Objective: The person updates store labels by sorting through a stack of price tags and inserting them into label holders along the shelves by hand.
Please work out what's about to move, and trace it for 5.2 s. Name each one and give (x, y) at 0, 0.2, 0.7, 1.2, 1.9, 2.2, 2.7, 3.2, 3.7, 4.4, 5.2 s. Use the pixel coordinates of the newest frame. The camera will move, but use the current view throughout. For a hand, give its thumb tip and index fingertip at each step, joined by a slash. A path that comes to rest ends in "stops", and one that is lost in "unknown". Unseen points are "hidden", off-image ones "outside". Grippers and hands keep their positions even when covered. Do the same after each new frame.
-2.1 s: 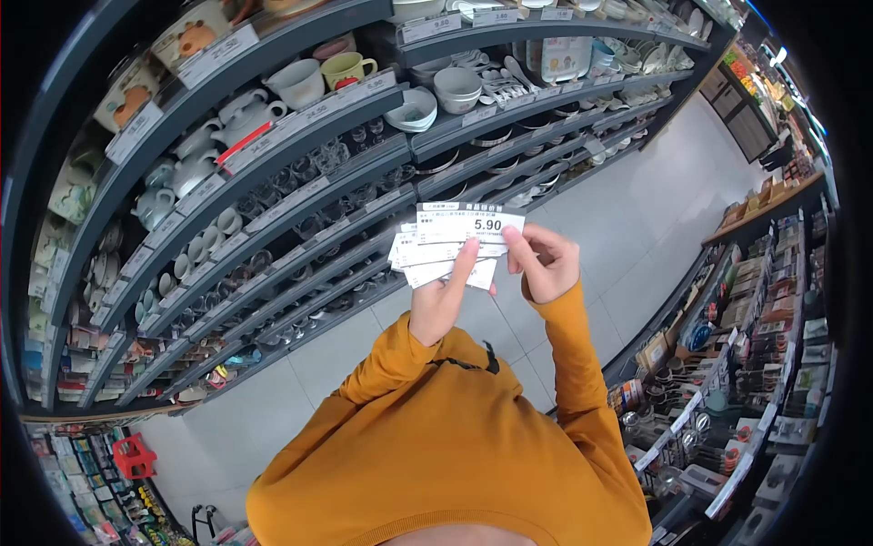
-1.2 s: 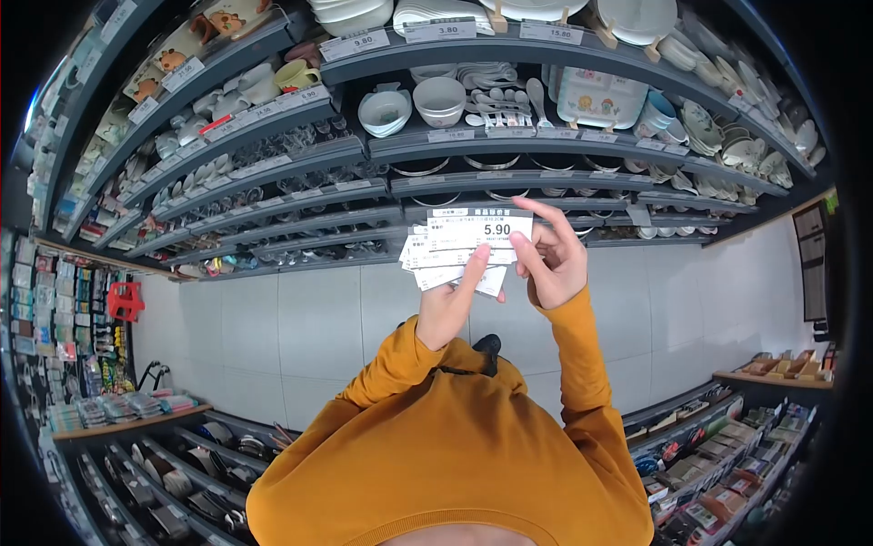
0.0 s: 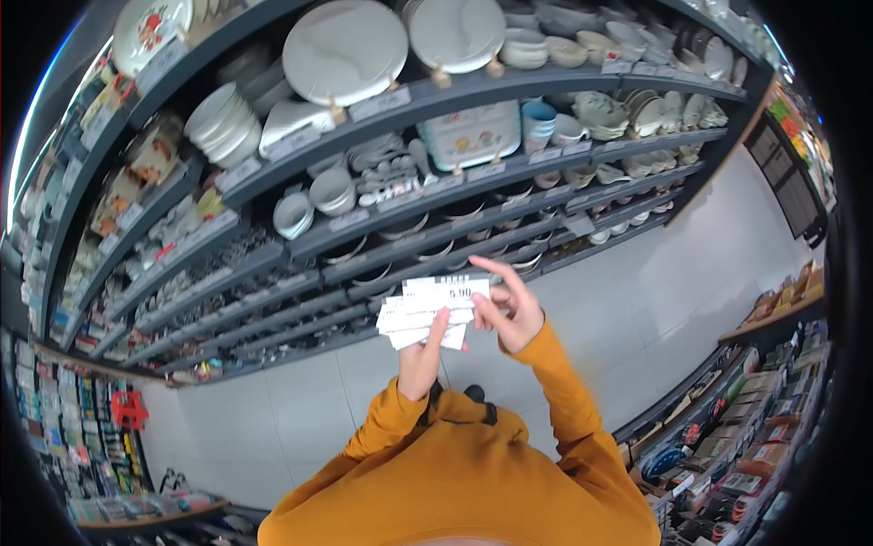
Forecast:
stack of white price tags: (420, 322) (454, 305) (524, 225) (521, 175) (568, 169) (580, 162) (596, 155) (602, 166) (561, 222) (328, 453) (213, 379)
5.90 price tag: (447, 291) (480, 285) (550, 206) (546, 51) (539, 60) (546, 68) (547, 69) (547, 69) (547, 69) (547, 69) hidden
4.00 price tag: hidden hidden (533, 214) (531, 161) (576, 154) (588, 146) (605, 132) (608, 136) (569, 190) (311, 429) (204, 335)
left hand: (445, 313)/(450, 301) (478, 302)/(484, 295) (543, 224)/(548, 225) (541, 173)/(542, 173) (583, 162)/(579, 161) (595, 152)/(590, 152) (611, 143)/(603, 138) (618, 154)/(609, 149) (576, 207)/(569, 203) (329, 434)/(340, 418) (212, 369)/(217, 358)
right hand: (478, 303)/(475, 261) (513, 298)/(518, 258) (576, 208)/(577, 192) (572, 47)/(569, 43) (571, 46)/(563, 47) (580, 54)/(569, 48) (618, 122)/(611, 119) (620, 129)/(614, 130) (580, 178)/(575, 177) (338, 412)/(335, 403) (219, 325)/(216, 320)

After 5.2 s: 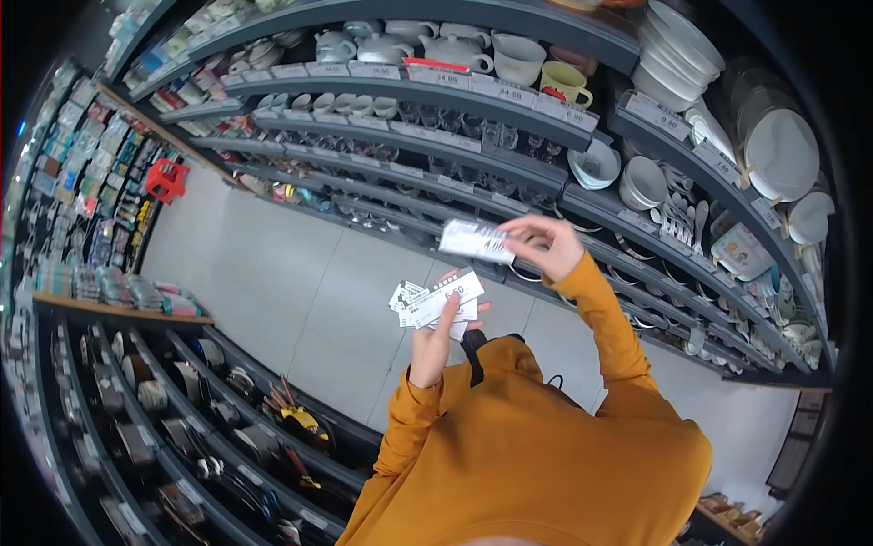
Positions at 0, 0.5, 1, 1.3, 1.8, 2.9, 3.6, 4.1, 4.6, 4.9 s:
stack of white price tags: (436, 302) (387, 220) (387, 212) (402, 222) (424, 224) (472, 202) (496, 211) (531, 236) (571, 289) (650, 384)
4.00 price tag: (477, 242) (501, 138) (507, 146) (504, 149) (497, 150) (527, 126) (527, 126) hidden hidden hidden
6.50 price tag: (445, 296) (400, 222) (400, 216) (414, 223) (436, 224) (481, 203) (509, 212) (554, 238) (606, 280) (712, 375)
1.80 price tag: hidden hidden hidden hidden hidden hidden hidden hidden (575, 294) (650, 388)
left hand: (455, 296)/(455, 273) (402, 217)/(424, 216) (401, 210)/(424, 212) (415, 219)/(438, 219) (442, 221)/(460, 212) (498, 199)/(509, 183) (520, 211)/(530, 207) (546, 245)/(557, 241) (583, 290)/(593, 290) (654, 392)/(651, 393)
right hand: (510, 245)/(503, 232) (524, 147)/(526, 142) (528, 151)/(530, 147) (524, 153)/(524, 150) (519, 154)/(521, 146) (530, 201)/(530, 182) (551, 214)/(551, 196) (577, 251)/(584, 232) (625, 301)/(636, 287) (720, 396)/(728, 383)

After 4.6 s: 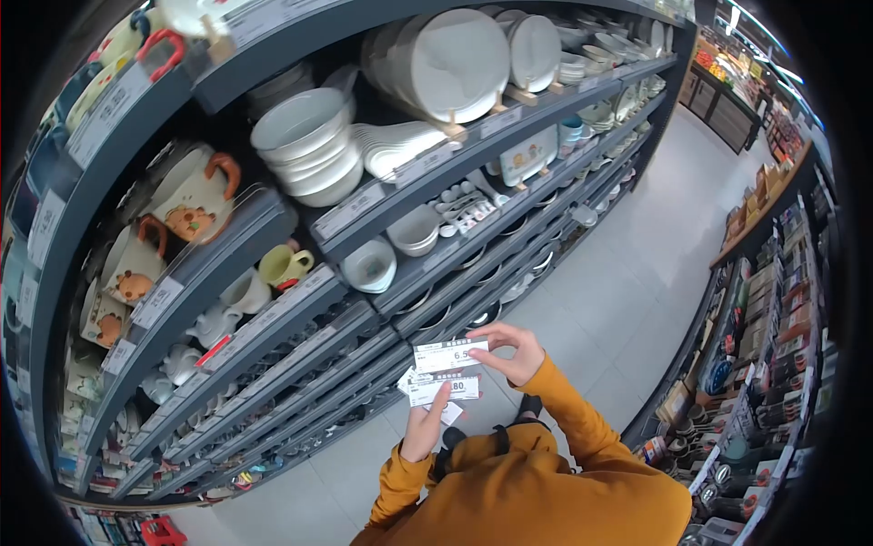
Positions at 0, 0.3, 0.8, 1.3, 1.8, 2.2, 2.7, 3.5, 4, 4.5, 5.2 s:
stack of white price tags: (439, 390) (574, 339) (670, 268) (653, 188) (642, 164) (650, 169) (650, 165) (646, 142) (659, 138) (666, 137) (667, 161)
6.50 price tag: (452, 355) (596, 279) (672, 202) (646, 139) (605, 72) (595, 69) (595, 71) (600, 80) stops
1.80 price tag: (445, 389) (579, 340) (675, 271) (657, 190) (646, 165) (654, 169) (653, 165) (651, 135) (658, 130) (665, 129) (661, 144)
left hand: (445, 383)/(454, 367) (583, 340)/(585, 336) (679, 262)/(676, 261) (659, 184)/(660, 187) (647, 159)/(646, 163) (653, 162)/(650, 164) (652, 160)/(650, 160) (650, 136)/(643, 135) (664, 134)/(654, 131) (670, 133)/(661, 130) (670, 155)/(663, 156)
right hand: (477, 353)/(473, 333) (627, 277)/(621, 260) (697, 199)/(688, 185) (666, 128)/(656, 124) (626, 71)/(622, 68) (616, 63)/(610, 61) (617, 64)/(611, 63) (660, 129)/(651, 122) (664, 121)/(658, 120) (672, 122)/(665, 120) (667, 139)/(659, 138)

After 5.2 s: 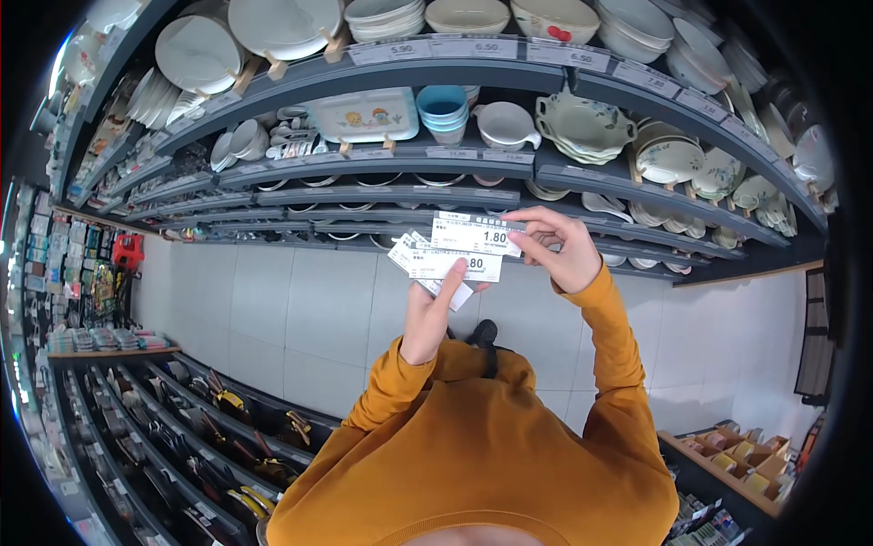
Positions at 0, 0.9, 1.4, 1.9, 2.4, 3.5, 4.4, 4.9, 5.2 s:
stack of white price tags: (445, 266) (211, 369) (178, 353) (153, 281) (149, 257) (160, 254) stops
1.80 price tag: (477, 233) (202, 331) (186, 283) (175, 193) (176, 185) (188, 174) stops
9.80 price tag: (456, 265) (215, 368) (180, 350) (156, 279) (151, 256) (163, 251) stops
left hand: (458, 263)/(472, 254) (210, 368)/(220, 354) (175, 350)/(184, 340) (151, 277)/(161, 270) (147, 254)/(157, 248) (158, 250)/(169, 243) stops
right hand: (515, 239)/(505, 222) (219, 329)/(214, 309) (198, 284)/(200, 275) (186, 190)/(190, 182) (188, 185)/(191, 178) (200, 168)/(203, 166) stops

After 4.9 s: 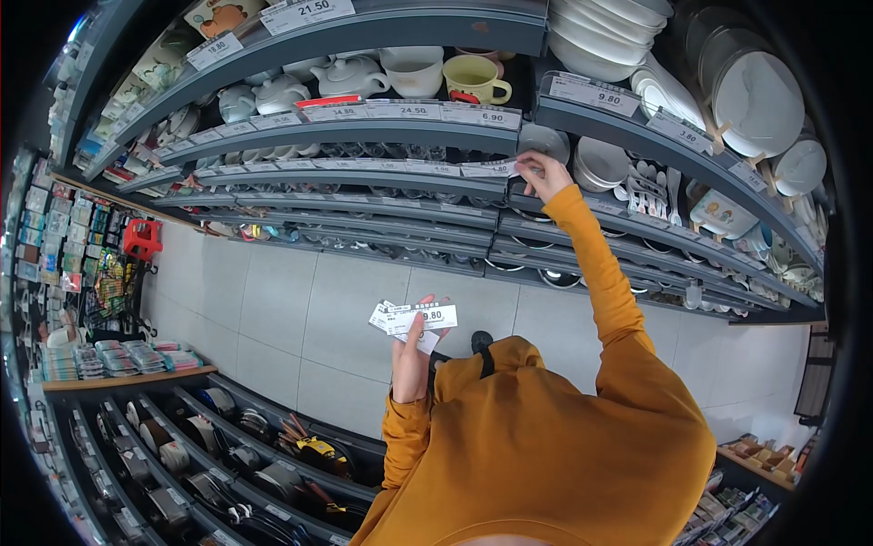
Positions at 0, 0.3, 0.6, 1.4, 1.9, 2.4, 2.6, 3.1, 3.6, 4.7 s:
stack of white price tags: (412, 321) (416, 320) (420, 318) (426, 317) (430, 317) (447, 303) (447, 289) (453, 294) (476, 283) (483, 294)
9.80 price tag: (421, 317) (425, 316) (427, 315) (434, 314) (438, 315) (456, 301) (461, 285) (477, 285) (497, 275) (539, 184)
left hand: (418, 315)/(428, 299) (423, 314)/(433, 298) (427, 312)/(436, 296) (434, 310)/(443, 294) (437, 311)/(446, 295) (458, 300)/(464, 282) (462, 285)/(471, 263) (466, 280)/(489, 251) (480, 291)/(499, 291) (497, 300)/(491, 291)
right hand: (519, 169)/(518, 162) (519, 171)/(518, 165) (519, 172)/(518, 166) (518, 179)/(516, 168) (517, 183)/(514, 168) (524, 190)/(524, 175) (515, 248)/(505, 256) (506, 288)/(508, 286) (522, 293)/(510, 290) (561, 187)/(560, 182)

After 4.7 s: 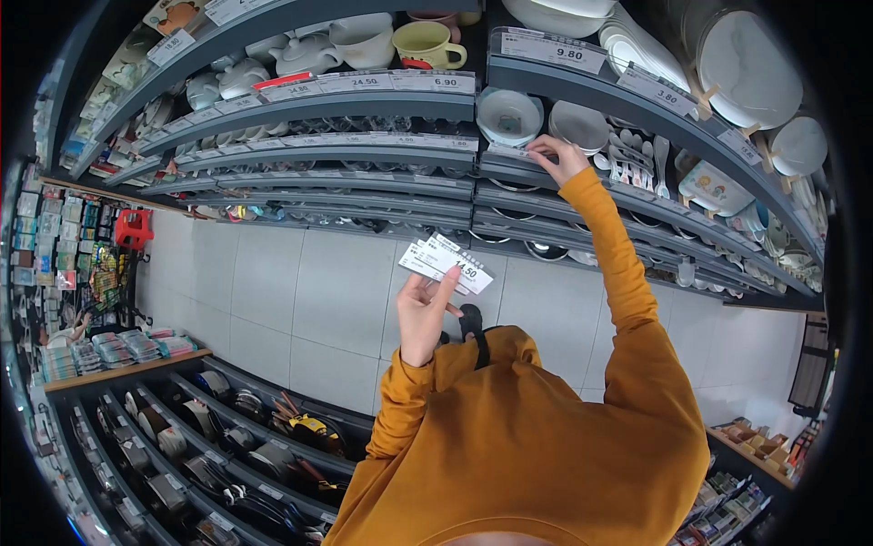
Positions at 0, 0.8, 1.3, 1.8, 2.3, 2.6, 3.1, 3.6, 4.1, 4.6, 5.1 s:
stack of white price tags: (441, 266) (439, 270) (431, 269) (444, 272) (428, 280) (432, 297) (429, 347) (492, 361) (672, 366) (721, 372) (739, 370)
14.50 price tag: (456, 262) (451, 260) (445, 258) (464, 255) (449, 267) (458, 275) (447, 335) (521, 365) (802, 184) (788, 179) (811, 242)
left hand: (454, 273)/(450, 263) (449, 268)/(449, 260) (445, 266)/(450, 258) (449, 268)/(464, 265) (434, 282)/(447, 273) (438, 296)/(444, 285) (438, 347)/(442, 337) (501, 364)/(505, 354) (679, 368)/(684, 350) (727, 372)/(732, 355) (745, 378)/(749, 347)
right hand: (532, 154)/(531, 149) (528, 158)/(526, 153) (503, 220)/(486, 220) (495, 253)/(488, 240) (477, 277)/(471, 252) (486, 288)/(484, 265) (466, 349)/(466, 327) (541, 379)/(544, 358) (811, 202)/(811, 192) (800, 191)/(795, 177) (809, 258)/(810, 242)

